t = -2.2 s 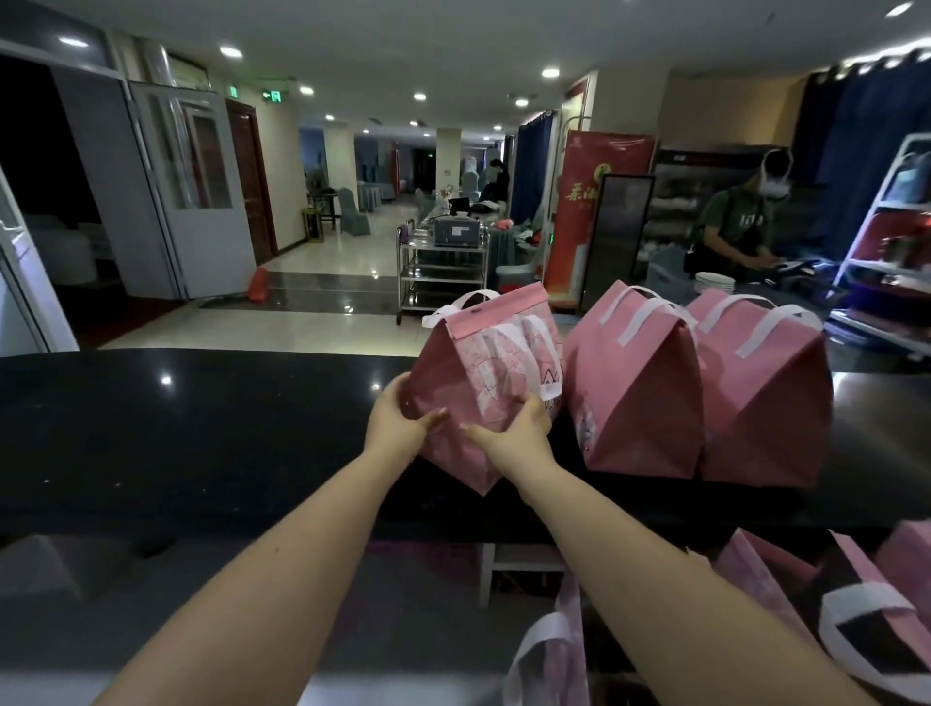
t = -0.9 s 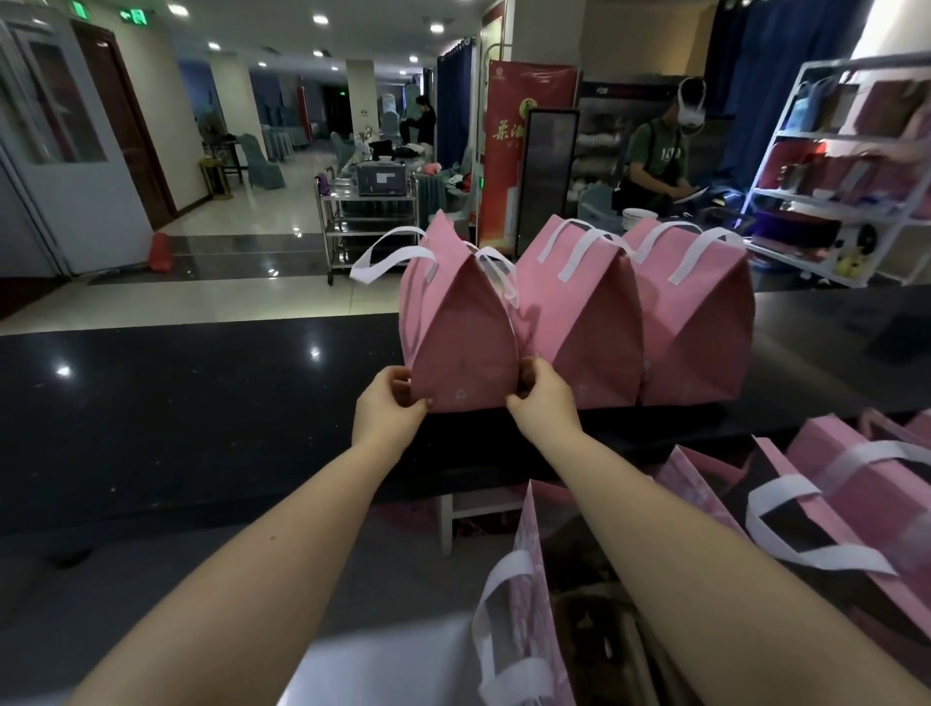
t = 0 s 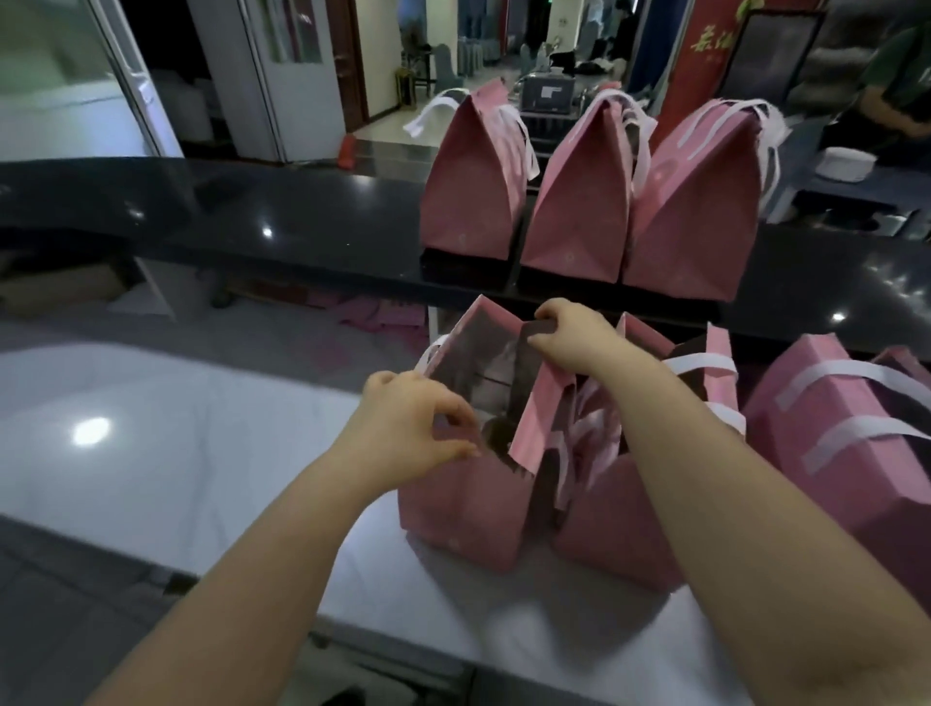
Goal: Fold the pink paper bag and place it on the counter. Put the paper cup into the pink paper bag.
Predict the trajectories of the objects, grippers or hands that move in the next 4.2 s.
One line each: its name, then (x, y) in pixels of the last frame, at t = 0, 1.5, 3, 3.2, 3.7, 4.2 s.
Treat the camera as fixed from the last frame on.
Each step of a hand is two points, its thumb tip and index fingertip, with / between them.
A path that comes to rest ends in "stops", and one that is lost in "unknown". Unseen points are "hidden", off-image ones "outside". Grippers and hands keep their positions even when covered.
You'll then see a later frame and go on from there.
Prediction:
pink paper bag with white handles: (483, 437) (129, 468) outside outside outside outside
left hand: (481, 443)/(476, 425) outside outside outside outside outside
right hand: (532, 335)/(537, 312) (258, 410)/(241, 387) outside outside outside outside

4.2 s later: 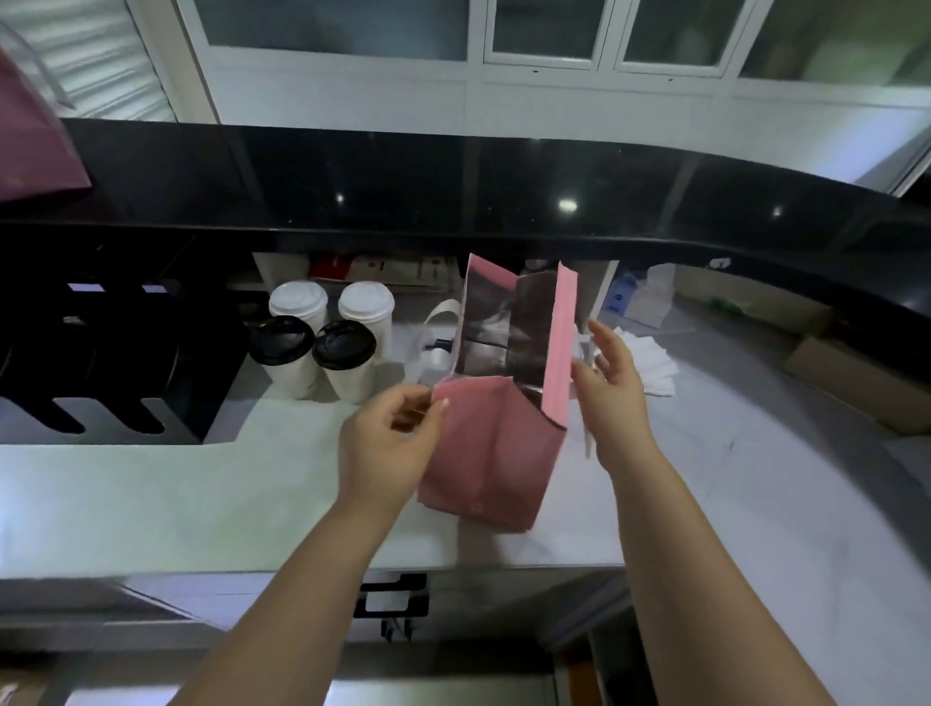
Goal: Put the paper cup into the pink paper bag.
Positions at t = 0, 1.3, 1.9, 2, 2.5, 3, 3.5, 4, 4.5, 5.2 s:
pink paper bag with white handles: (502, 405) (507, 405) (505, 390) (502, 394) (514, 386) stops
paper cup with black lid: (287, 355) (287, 355) (287, 355) (287, 355) (287, 355) (287, 355) (287, 355) (277, 330) (309, 242) (508, 341)
left hand: (442, 403)/(438, 396) (418, 280)/(424, 285) (405, 341)/(404, 333) (408, 347)/(407, 331) (374, 335)/(367, 324) (251, 353)/(239, 319) (213, 345)/(210, 313) (214, 339)/(220, 309) (265, 300)/(271, 266) (437, 349)/(451, 299)
right hand: (570, 353)/(586, 318) (530, 384)/(544, 396) (540, 333)/(539, 308) (525, 335)/(523, 310) (464, 330)/(451, 304) (275, 327)/(255, 301) (252, 368)/(267, 310) (246, 334)/(261, 285) (281, 271)/(290, 188) (475, 358)/(501, 304)

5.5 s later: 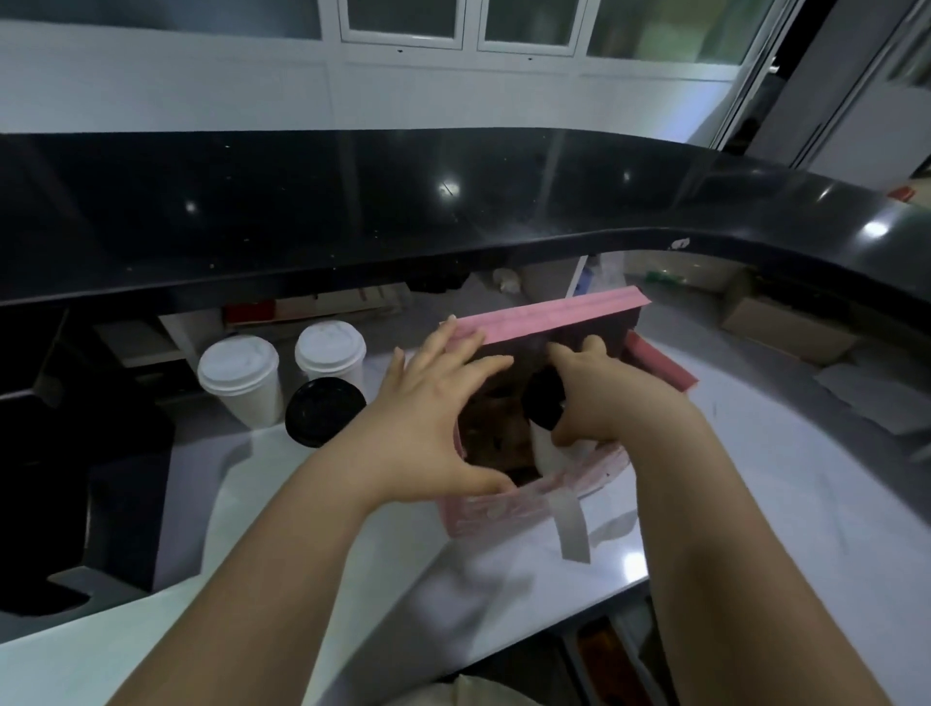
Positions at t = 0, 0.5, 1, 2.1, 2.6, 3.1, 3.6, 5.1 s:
pink paper bag with white handles: (541, 429) (546, 426) (544, 426) (511, 404) (511, 404) (511, 404) (542, 411) (537, 419)
paper cup with black lid: (550, 415) (496, 415) hidden hidden hidden (493, 416) stops
paper cup with black lid: (324, 413) (324, 413) (324, 413) (305, 424) (295, 403) (555, 254) (536, 375) hidden
left hand: (513, 484)/(516, 351) (520, 483)/(512, 348) (524, 491)/(504, 350) (247, 431)/(226, 380) (212, 386)/(199, 337) (469, 277)/(473, 226) (542, 405)/(535, 319) (550, 387)/(526, 292)
right hand: (552, 430)/(538, 353) (501, 453)/(496, 366) (497, 468)/(473, 379) (286, 440)/(289, 372) (272, 426)/(268, 353) (543, 287)/(539, 162) (563, 394)/(539, 330) (531, 400)/(521, 326)

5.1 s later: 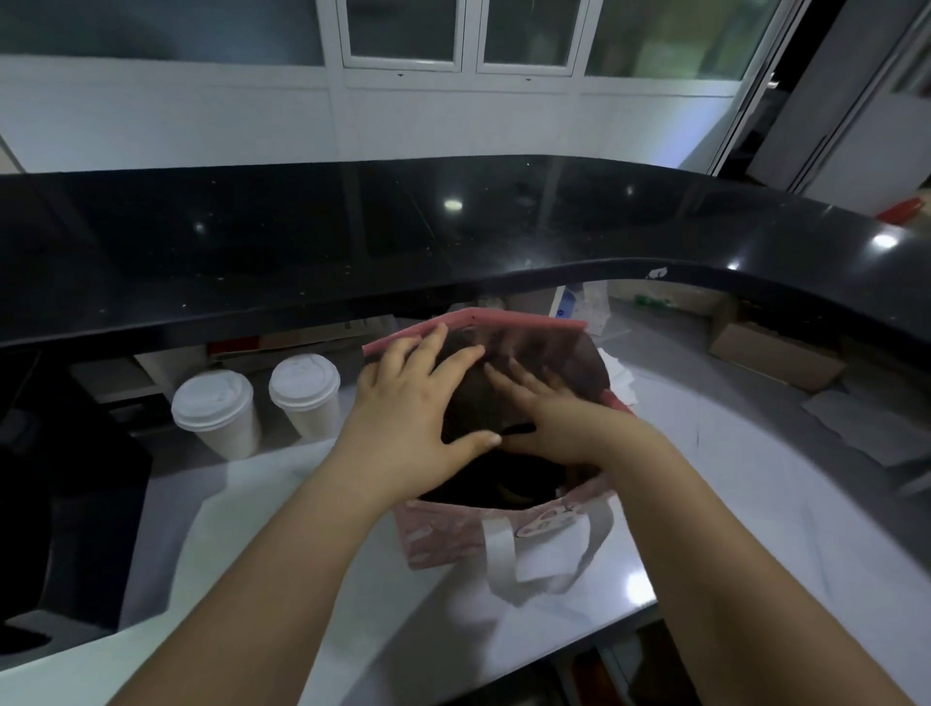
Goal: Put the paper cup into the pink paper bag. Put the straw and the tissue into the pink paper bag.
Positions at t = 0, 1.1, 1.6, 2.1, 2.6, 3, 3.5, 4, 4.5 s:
dark wrapped straw: hidden hidden hidden hidden (447, 372) (446, 365) (483, 340) (510, 279) (512, 387)
left hand: (499, 434)/(479, 337) (391, 365)/(394, 341) (426, 385)/(440, 378) (432, 400)/(430, 384) (429, 376)/(426, 373) (419, 376)/(418, 363) (383, 359)/(381, 335) (408, 297)/(413, 266) (424, 366)/(431, 332)
right hand: (492, 439)/(485, 363) (541, 311)/(533, 301) (499, 373)/(486, 363) (469, 388)/(463, 377) (469, 366)/(463, 361) (480, 359)/(473, 357) (516, 337)/(515, 336) (564, 281)/(562, 285) (573, 361)/(562, 362)

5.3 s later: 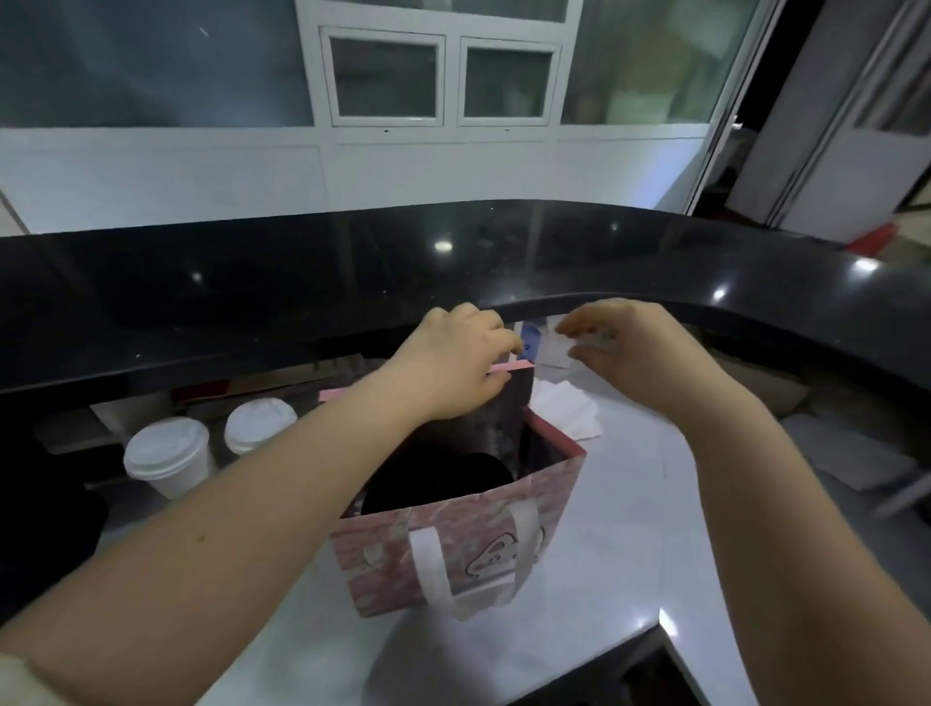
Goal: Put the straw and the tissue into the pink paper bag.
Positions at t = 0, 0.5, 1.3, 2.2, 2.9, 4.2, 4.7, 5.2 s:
white tissue: hidden hidden (571, 397) (556, 397) (599, 330) (414, 439) (425, 443) hidden
left hand: (511, 364)/(521, 338) (578, 344)/(588, 326) (546, 392)/(561, 382) (535, 380)/(560, 369) (538, 329)/(563, 320) (393, 460)/(381, 392) (353, 465)/(346, 444) (375, 489)/(375, 474)
right hand: (568, 351)/(555, 331) (639, 363)/(629, 342) (575, 391)/(561, 381) (552, 404)/(562, 387) (592, 344)/(605, 338) (446, 429)/(414, 415) (554, 405)/(547, 392) (535, 460)/(519, 450)

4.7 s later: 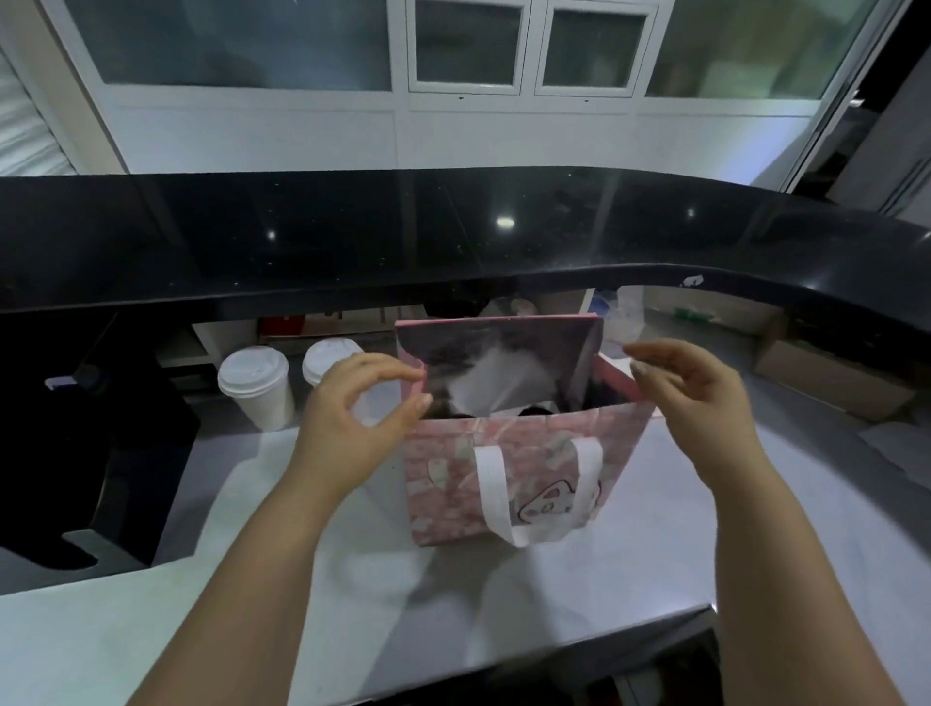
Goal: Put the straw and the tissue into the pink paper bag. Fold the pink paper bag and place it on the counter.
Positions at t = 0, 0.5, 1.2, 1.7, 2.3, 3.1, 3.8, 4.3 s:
pink paper bag with white handles: (512, 444) (512, 452) (511, 439) (510, 424) (512, 426) (507, 433) (509, 433) (512, 440)
left hand: (429, 394)/(423, 374) (445, 422)/(446, 409) (440, 399)/(434, 387) (432, 375)/(408, 372) (446, 386)/(422, 347) (408, 395)/(426, 374) (492, 370)/(493, 350) (488, 365)/(493, 365)
right hand: (631, 364)/(626, 348) (604, 418)/(587, 408) (591, 378)/(578, 384) (575, 355)/(583, 346) (578, 359)/(594, 321) (586, 372)/(583, 363) (526, 369)/(527, 348) (535, 368)/(534, 368)

